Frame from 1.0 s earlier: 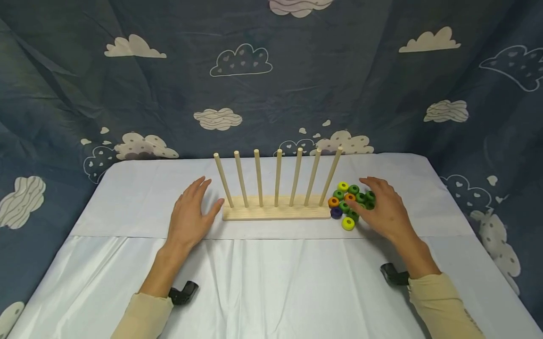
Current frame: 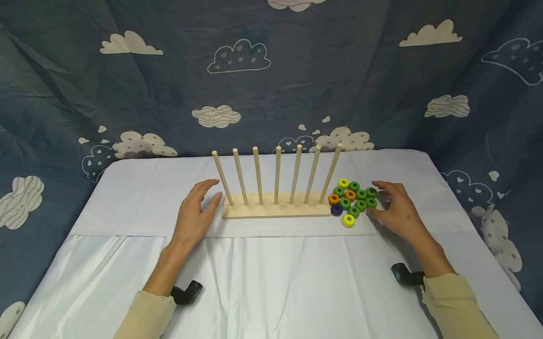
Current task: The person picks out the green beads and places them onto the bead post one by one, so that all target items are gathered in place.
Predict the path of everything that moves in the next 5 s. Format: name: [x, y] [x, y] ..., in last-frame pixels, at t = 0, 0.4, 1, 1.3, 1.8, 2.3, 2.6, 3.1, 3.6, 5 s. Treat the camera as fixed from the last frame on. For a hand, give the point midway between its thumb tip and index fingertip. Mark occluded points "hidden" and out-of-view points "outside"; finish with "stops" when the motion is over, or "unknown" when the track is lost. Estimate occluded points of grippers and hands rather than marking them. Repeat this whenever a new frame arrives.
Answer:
green wooden bead: [372, 202] [372, 202] [370, 202] [371, 200] [368, 192] [365, 183] [361, 178] [359, 175] [353, 174] [322, 168]
left hand: [229, 187] [231, 186] [233, 186] [235, 185] [236, 186] [238, 185] [238, 181] stops
right hand: [376, 197] [378, 198] [378, 201] [377, 198] [373, 190] [369, 181] [366, 177] [364, 174] [360, 174] [331, 170]

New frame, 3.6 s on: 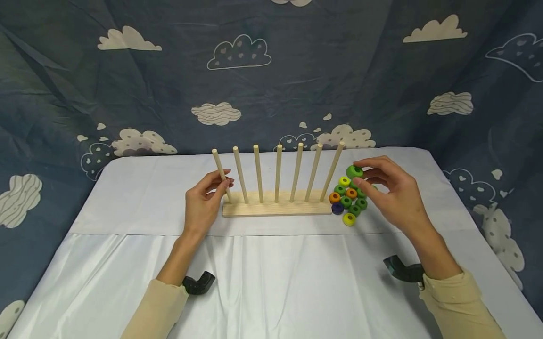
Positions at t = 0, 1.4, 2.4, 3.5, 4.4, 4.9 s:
green wooden bead: [355, 172] [323, 166] [301, 165] [282, 156] [261, 149] [258, 147]
right hand: [361, 172] [333, 169] [310, 168] [292, 160] [272, 152] [268, 151]

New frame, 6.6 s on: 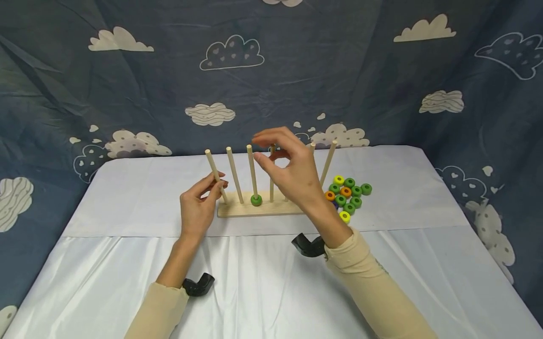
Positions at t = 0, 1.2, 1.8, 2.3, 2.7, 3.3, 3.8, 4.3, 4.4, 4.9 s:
right hand: [262, 150] [304, 157] [320, 160] [332, 164] [341, 164] [350, 167] [360, 169] [366, 172] [367, 173] [367, 177]

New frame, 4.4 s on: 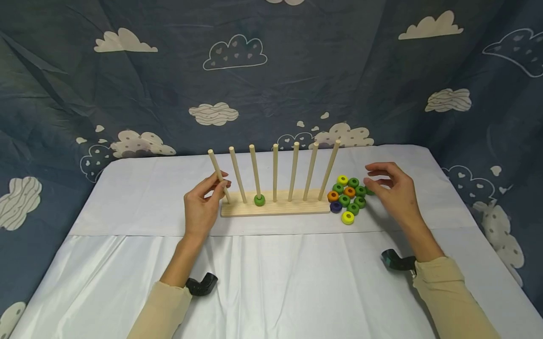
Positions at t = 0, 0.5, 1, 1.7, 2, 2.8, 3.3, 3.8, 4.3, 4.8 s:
green wooden bead: [370, 190] [370, 190] [370, 190] [372, 192] [372, 189] [367, 173] [361, 164] [354, 161] [347, 161] [337, 161]
right hand: [371, 172] [371, 177] [376, 186] [374, 190] [375, 187] [371, 171] [366, 163] [363, 160] [355, 161] [346, 161]

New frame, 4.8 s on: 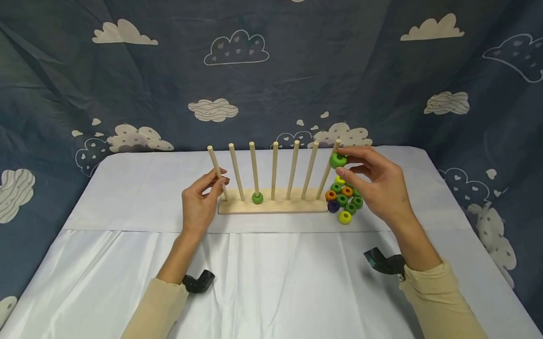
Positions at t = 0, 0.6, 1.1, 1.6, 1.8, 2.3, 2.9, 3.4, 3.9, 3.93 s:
green wooden bead: [338, 161] [327, 161] [310, 161] [296, 159] [293, 158] [284, 156] [274, 152] [265, 149] [257, 147] [257, 147]
right hand: [346, 161] [334, 161] [318, 162] [305, 163] [302, 162] [293, 160] [282, 156] [274, 154] [266, 151] [266, 150]

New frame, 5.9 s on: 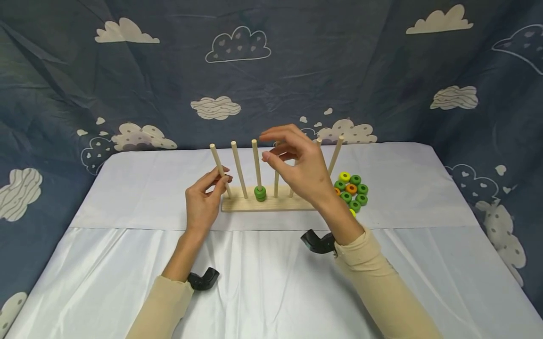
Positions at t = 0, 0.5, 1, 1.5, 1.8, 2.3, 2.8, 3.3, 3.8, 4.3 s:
right hand: [270, 149] [280, 152] [287, 158] [301, 163] [315, 162] [331, 162] [346, 164] [353, 166] [361, 166] [368, 166]

